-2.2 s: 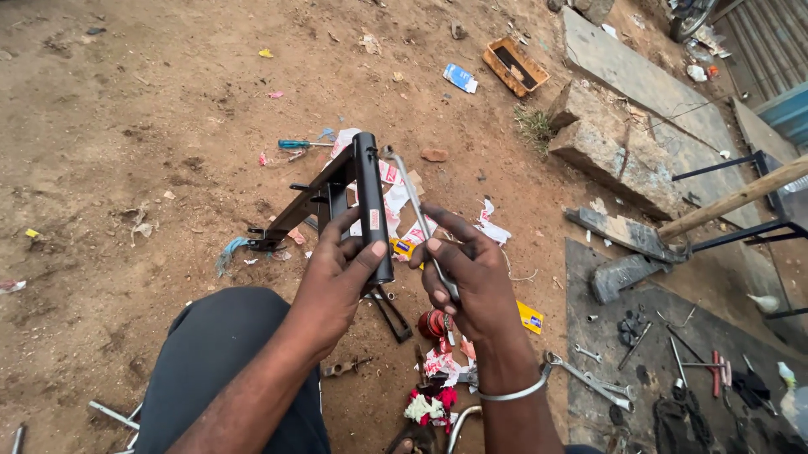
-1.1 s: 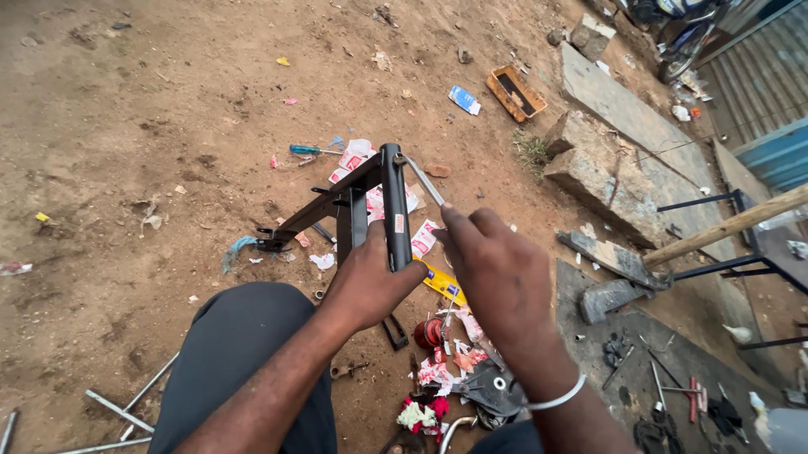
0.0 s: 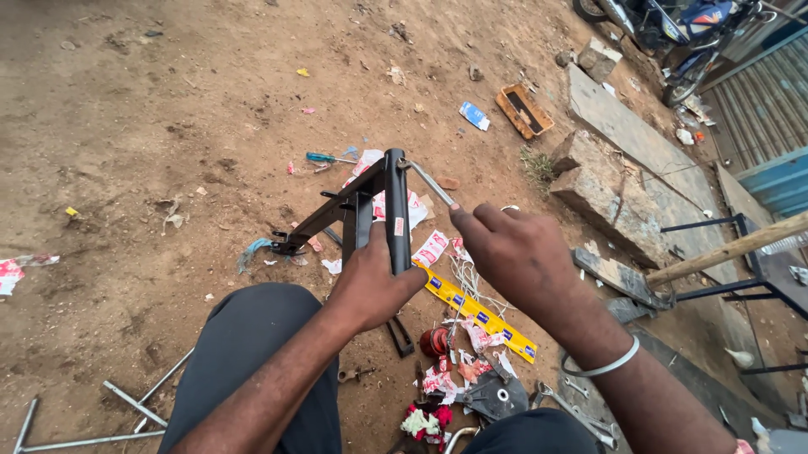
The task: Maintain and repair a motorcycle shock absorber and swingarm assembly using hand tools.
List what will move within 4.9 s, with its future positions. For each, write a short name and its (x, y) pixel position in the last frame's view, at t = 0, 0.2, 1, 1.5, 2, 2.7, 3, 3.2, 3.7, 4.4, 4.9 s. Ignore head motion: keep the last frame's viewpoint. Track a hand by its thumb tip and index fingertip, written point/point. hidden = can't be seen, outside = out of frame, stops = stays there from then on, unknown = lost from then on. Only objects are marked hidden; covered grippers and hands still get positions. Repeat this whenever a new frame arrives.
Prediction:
black motorcycle swingarm: (366, 214) (362, 213) (361, 227) (373, 222) (376, 227) (379, 222) (356, 238) (357, 255) (349, 259) (396, 313) (394, 320)
long offset ring spanner: (452, 206) (455, 193) (491, 201) (404, 243) (401, 208) (406, 236) (458, 293) (427, 320) (506, 253) (404, 344) (450, 311)
left hand: (419, 275)/(386, 237) (415, 274)/(382, 234) (373, 280)/(373, 247) (379, 285)/(376, 257) (388, 280)/(380, 273) (390, 284)/(380, 279) (342, 284)/(340, 282) (305, 274)/(318, 281) (317, 250)/(317, 223) (381, 344)/(360, 327) (383, 351)/(362, 336)
right hand: (472, 238)/(456, 212) (474, 216)/(464, 205) (502, 231)/(494, 233) (424, 232)/(434, 223) (435, 222)/(433, 211) (438, 247)/(451, 241) (460, 308)/(468, 312) (443, 331)/(448, 333) (499, 279)/(501, 274) (433, 369)/(429, 396) (455, 342)/(450, 372)

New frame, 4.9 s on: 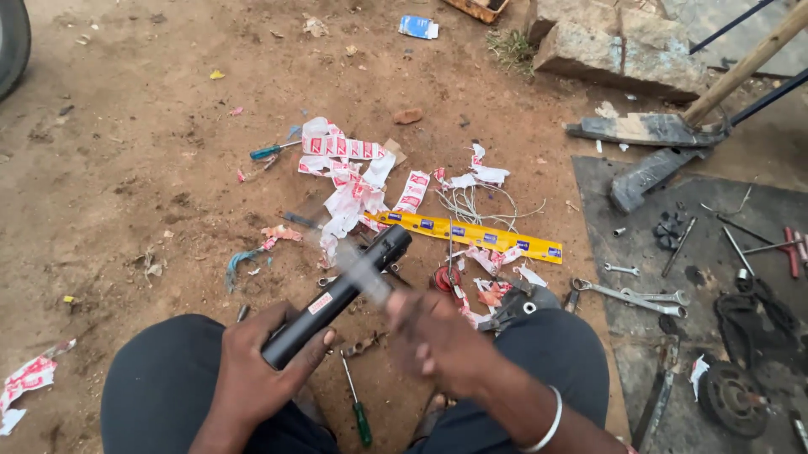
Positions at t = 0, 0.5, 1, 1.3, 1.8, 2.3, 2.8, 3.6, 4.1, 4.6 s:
black motorcycle swingarm: (331, 300) (338, 300) (327, 270) (314, 236) (271, 239) (264, 237) (251, 232) (258, 225) (258, 214) (387, 238)
long offset ring spanner: (366, 277) (309, 400) (452, 249) (417, 358) (379, 389) stops
red and white cotton rag: (451, 364) (451, 364) (451, 364) (451, 364) (451, 364) (458, 303) (544, 301) (463, 379) (393, 336) (488, 407)
black U-shaped rubber chain slider: (391, 283) (391, 283) (391, 283) (391, 283) (391, 283) (391, 283) (391, 283) (391, 283) (391, 283) (398, 253)
left hand: (325, 336)/(301, 329) (330, 340)/(304, 330) (293, 285)/(277, 265) (288, 234)/(273, 213) (190, 283)/(200, 289) (213, 275)/(216, 285) (223, 263)/(192, 224) (257, 266)/(219, 219) (263, 247)/(229, 205) (385, 281)/(358, 246)
right hand: (393, 304)/(401, 335) (373, 381)/(387, 406) (453, 296)/(456, 313) (451, 382)/(455, 378) (451, 361)/(447, 325) (477, 282)/(458, 290) (557, 293)/(557, 269) (449, 381)/(453, 360) (389, 322)/(396, 289) (366, 315)/(366, 305)

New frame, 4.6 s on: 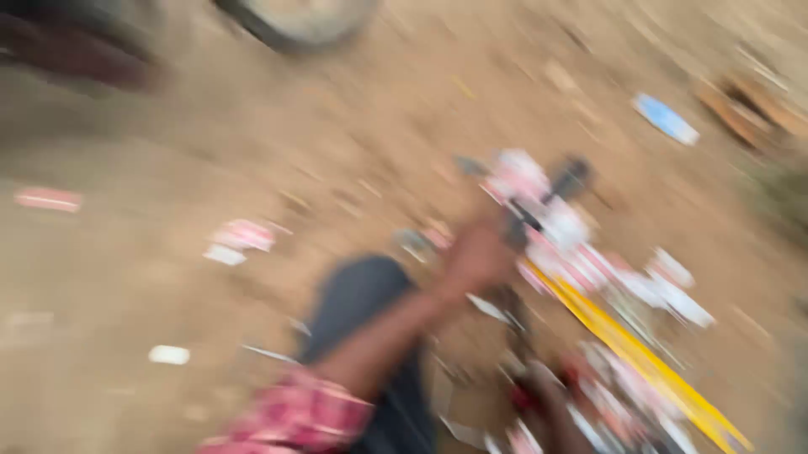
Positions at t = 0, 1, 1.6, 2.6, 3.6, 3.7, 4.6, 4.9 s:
black motorcycle swingarm: (540, 206) (430, 191) (488, 193) (497, 196) (423, 247) (406, 245) (464, 191) (450, 167)
red and white cotton rag: (524, 395) (614, 201) (621, 235) (595, 243) (564, 215) (562, 222) (530, 229) (519, 243)
black U-shaped rubber chain slider: (502, 222) (617, 135) (684, 189) (574, 173) (529, 145) (514, 151) (520, 197) (500, 204)
left hand: (520, 240)/(508, 202) (430, 179)/(426, 139) (479, 197)/(481, 159) (480, 198)/(485, 153) (415, 246)/(406, 199) (387, 248)/(396, 191) (502, 144)/(491, 144) (470, 126)/(469, 71)
right hand: (434, 272)/(436, 264) (602, 161)/(598, 152) (620, 240)/(626, 209) (578, 236)/(577, 217) (542, 188)/(554, 178) (535, 199)/(549, 179) (522, 218)/(523, 199) (510, 233)/(511, 215)

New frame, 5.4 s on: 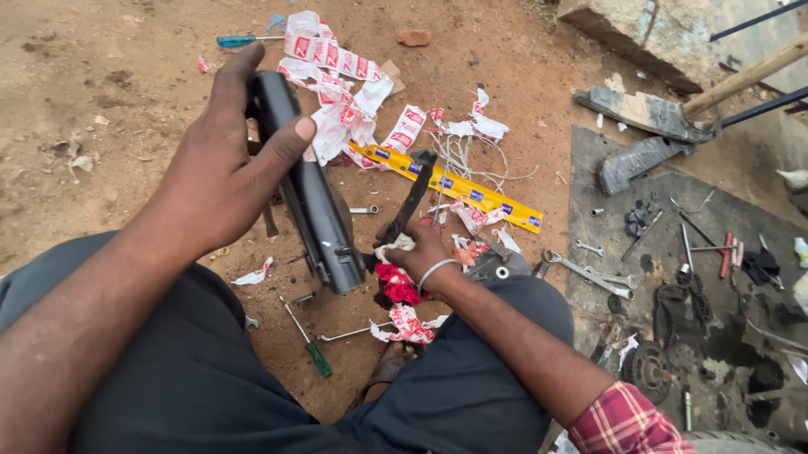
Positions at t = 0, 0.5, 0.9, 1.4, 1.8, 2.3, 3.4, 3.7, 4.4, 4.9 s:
black motorcycle swingarm: (307, 195) (311, 203) (312, 197) (304, 207) (299, 224) (329, 174) (339, 200) (342, 197) (299, 208) (267, 216)
red and white cotton rag: (398, 277) (400, 306) (388, 291) (380, 290) (350, 304) (355, 277) (372, 312) (373, 316) (350, 327) (351, 319)
black U-shaped rubber chain slider: (401, 214) (335, 267) (396, 234) (366, 226) (352, 248) (312, 253) (322, 282) (343, 283) (344, 274) (318, 297)
left hand: (307, 130)/(252, 49) (310, 133)/(267, 70) (314, 134)/(265, 74) (310, 138)/(252, 65) (314, 145)/(252, 70) (281, 330)/(273, 314) (292, 310)/(290, 290) (296, 325)/(294, 278) (294, 326)/(275, 267) (277, 333)/(251, 289)
right hand: (384, 253)/(381, 237) (390, 281)/(388, 261) (382, 254)/(380, 236) (389, 257)/(382, 251) (352, 312)/(342, 241) (333, 289)/(342, 277) (355, 304)/(356, 279) (362, 305)/(357, 277) (332, 313)/(329, 289) (328, 316)/(322, 255)

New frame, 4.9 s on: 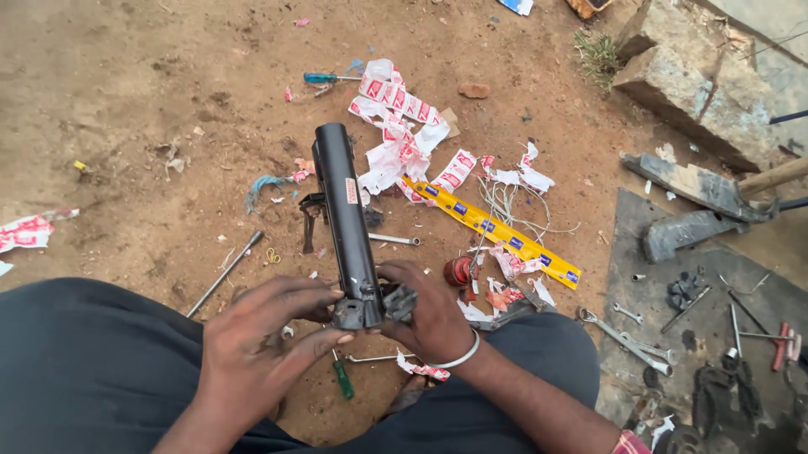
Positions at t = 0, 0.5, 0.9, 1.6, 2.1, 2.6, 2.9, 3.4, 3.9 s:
black motorcycle swingarm: (341, 224) (337, 222) (355, 228) (404, 229) (410, 233) (417, 232) (397, 220) (387, 208) (374, 208)
red and white cotton rag: (395, 335) (409, 324) (407, 317) (413, 337) (417, 337) (422, 329) (415, 341) (397, 345) hidden
black U-shaped rubber chain slider: (376, 309) (367, 308) (362, 311) (376, 293) (363, 297) (356, 283) (404, 277) (414, 305) (396, 322)
left hand: (341, 335)/(328, 290) (343, 330)/(322, 294) (341, 332)/(323, 291) (339, 304)/(336, 272) (328, 288)/(312, 261) (309, 262)/(298, 242) (369, 281)/(357, 242) (403, 319)/(395, 274) (381, 339)/(383, 292)
right hand: (375, 328)/(382, 270) (384, 335)/(385, 279) (359, 356)/(367, 276) (397, 317)/(422, 283) (408, 317)/(435, 289) (423, 311)/(442, 284) (394, 318)/(413, 278) (377, 319)/(392, 275) (370, 332)/(380, 279)

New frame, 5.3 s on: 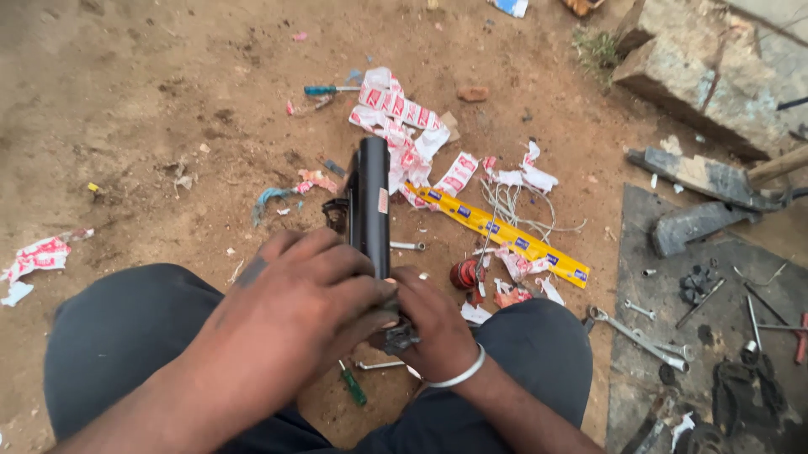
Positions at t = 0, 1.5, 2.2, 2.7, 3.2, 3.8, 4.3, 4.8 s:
black motorcycle swingarm: (366, 212) (380, 222) (383, 220) (378, 218) (374, 223) (385, 232) (389, 225) (380, 223)
red and white cotton rag: hidden (428, 353) (426, 361) (427, 351) (433, 360) (456, 351) (479, 353) (458, 366)
black U-shaped rubber chain slider: (398, 325) (396, 329) (404, 320) (395, 319) (395, 332) (413, 343) (424, 318) (423, 309)
left hand: (366, 330)/(380, 296) (390, 299)/(399, 280) (399, 291)/(403, 271) (389, 291)/(357, 300) (397, 308)/(361, 313) (402, 308)/(407, 279) (407, 300)/(422, 277) (408, 295)/(421, 278)
right hand: (373, 337)/(385, 284) (410, 307)/(402, 299) (419, 305)/(408, 285) (403, 318)/(407, 280) (412, 306)/(407, 300) (417, 307)/(426, 310) (427, 299)/(430, 302) (433, 290)/(429, 275)

